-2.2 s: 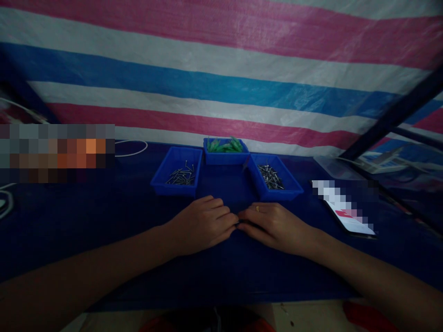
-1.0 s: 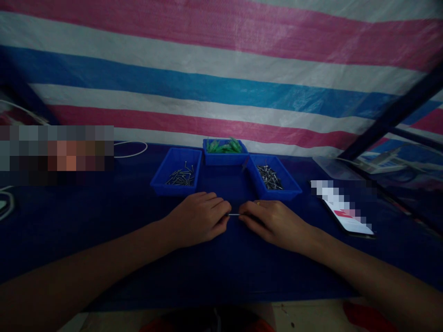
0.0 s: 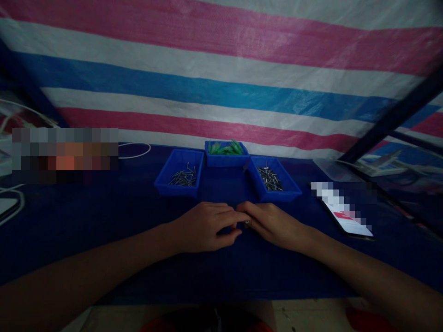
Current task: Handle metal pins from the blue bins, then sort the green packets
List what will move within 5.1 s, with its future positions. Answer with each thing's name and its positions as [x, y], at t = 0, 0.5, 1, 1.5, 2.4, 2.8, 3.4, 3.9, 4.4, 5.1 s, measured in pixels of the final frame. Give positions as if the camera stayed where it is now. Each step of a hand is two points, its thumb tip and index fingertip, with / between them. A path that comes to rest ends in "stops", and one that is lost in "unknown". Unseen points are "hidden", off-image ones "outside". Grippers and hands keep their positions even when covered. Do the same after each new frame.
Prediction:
blue plastic bin: [180, 172] [180, 172] [180, 172] [180, 172] [180, 172] [181, 173] [183, 171] [203, 181] [217, 187] [221, 186]
single metal pin: [246, 223] [241, 218] [236, 214] [238, 205] hidden hidden hidden hidden hidden hidden
small bunch of metal pins: [183, 178] [183, 178] [183, 178] [183, 178] [183, 178] [183, 178] [181, 177] [202, 192] [215, 198] [221, 197]
left hand: [238, 233]/[249, 224] [238, 225]/[239, 221] [231, 217]/[231, 217] [232, 212]/[231, 209] [207, 176]/[202, 177] [178, 155]/[164, 161] [176, 156]/[174, 160] [192, 165]/[186, 165] [204, 169]/[196, 157] [203, 166]/[204, 153]
right hand: [243, 220]/[236, 218] [242, 219]/[239, 219] [246, 217]/[241, 216] [248, 209]/[243, 207] [242, 221]/[232, 212] [243, 221]/[234, 214] [244, 219]/[235, 212] [242, 220]/[233, 204] [242, 218]/[236, 193] [245, 215]/[236, 206]

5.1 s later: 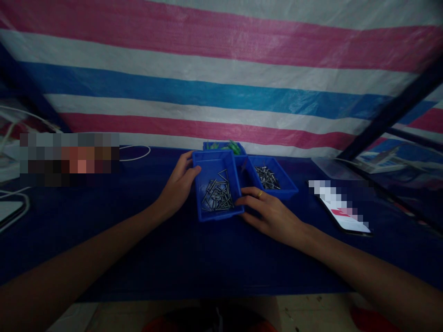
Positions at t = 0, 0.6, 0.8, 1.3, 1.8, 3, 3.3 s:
left hand: [200, 166]/[201, 154] [202, 167]/[204, 156] [204, 166]/[207, 159] [197, 161]/[202, 158] [201, 161]/[216, 169] [209, 162]/[211, 167] [210, 165]/[211, 161]
right hand: [242, 213]/[233, 205] [243, 214]/[237, 205] [244, 214]/[241, 208] [239, 209]/[246, 205] [239, 209]/[249, 207] [236, 224]/[232, 214] [233, 234]/[232, 196]

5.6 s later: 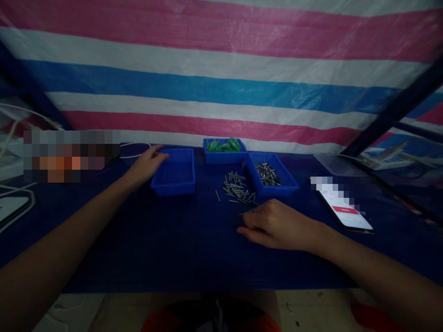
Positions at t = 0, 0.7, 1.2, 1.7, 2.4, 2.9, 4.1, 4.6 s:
blue plastic bin: [271, 174] [271, 174] [271, 174] [271, 174] [270, 175] [277, 172] [262, 168] [266, 166]
small bunch of metal pins: [236, 187] [230, 178] stops
right hand: [241, 233]/[251, 234] [234, 223]/[225, 203] [236, 221]/[227, 206] [241, 211]/[232, 203] [280, 169]/[286, 171] [286, 162]/[287, 167] [262, 174]/[272, 156] [280, 179]/[286, 173]

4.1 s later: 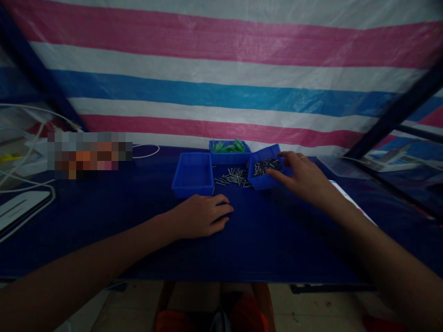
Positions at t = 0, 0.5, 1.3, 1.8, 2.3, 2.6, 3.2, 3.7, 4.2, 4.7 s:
blue plastic bin: [267, 167] [271, 165] [271, 171] [267, 172] [269, 172] [266, 170] [261, 170] [258, 167] [252, 167] [250, 166]
large bunch of metal pins: [267, 167] [269, 166] [268, 174] [263, 177] [263, 176] [257, 174] [242, 180] [235, 190] stops
left hand: [226, 219]/[234, 212] [226, 219]/[233, 212] [226, 220]/[233, 212] [227, 220]/[234, 212] [227, 220]/[234, 212] [226, 220]/[234, 212] [230, 225]/[237, 213] [235, 237]/[238, 229] [242, 257]/[248, 231] [242, 259]/[251, 230]
right hand: [267, 171]/[276, 156] [285, 177]/[291, 171] [289, 185]/[286, 178] [277, 189]/[271, 170] [272, 182]/[281, 160] [265, 179]/[276, 164] [258, 184]/[267, 165] [256, 186]/[265, 164] [254, 189]/[265, 169] [256, 189]/[268, 172]

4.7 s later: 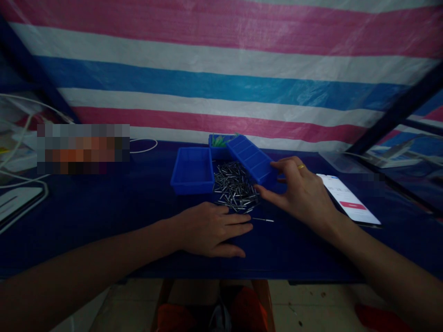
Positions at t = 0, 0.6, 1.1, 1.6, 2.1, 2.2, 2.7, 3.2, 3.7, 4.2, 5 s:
blue plastic bin: [253, 161] [257, 151] [288, 143] [283, 154] [281, 163] [280, 163] [274, 165] stops
large bunch of metal pins: [235, 185] [235, 185] [235, 185] [236, 182] [237, 181] [237, 181] [238, 180] [237, 179] [236, 178] stops
left hand: [244, 257]/[253, 228] [257, 275]/[272, 245] [244, 236]/[252, 222] [241, 225]/[247, 211] [239, 219]/[243, 205] [239, 219]/[243, 205] [238, 213]/[237, 198] [234, 209]/[236, 198] [214, 203]/[221, 204] [231, 210]/[228, 209] [231, 209]/[233, 206]
right hand: [258, 185]/[271, 167] [265, 180]/[277, 160] [302, 142]/[320, 138] [302, 154]/[306, 153] [300, 165]/[296, 163] [299, 167]/[294, 160] [289, 167]/[285, 159] [274, 216]/[275, 216] [258, 204]/[255, 206] [254, 198]/[248, 197] [253, 191]/[248, 195]

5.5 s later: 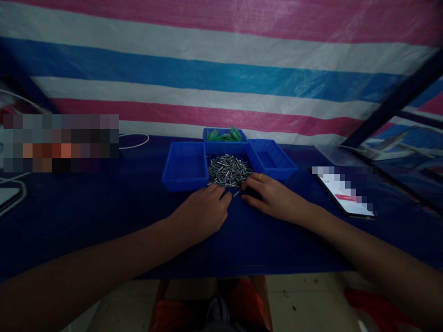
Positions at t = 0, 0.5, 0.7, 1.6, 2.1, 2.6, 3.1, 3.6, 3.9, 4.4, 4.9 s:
left hand: [226, 205]/[228, 200] [227, 205]/[227, 200] [226, 207]/[224, 207] [224, 209]/[224, 208] [227, 209]/[231, 206] [232, 206]/[235, 201] [236, 214]/[237, 210] [240, 226]/[245, 220] [239, 218]/[239, 214] [215, 177]/[199, 175] [212, 176]/[200, 176]
right hand: [245, 196]/[242, 193] [242, 198]/[236, 189] [242, 198]/[235, 188] [240, 197]/[233, 183] [239, 197]/[230, 182] [238, 196]/[231, 179] [243, 198]/[234, 186] [265, 168]/[263, 163] [269, 171]/[264, 170] [259, 174]/[265, 180] [260, 176]/[266, 181]

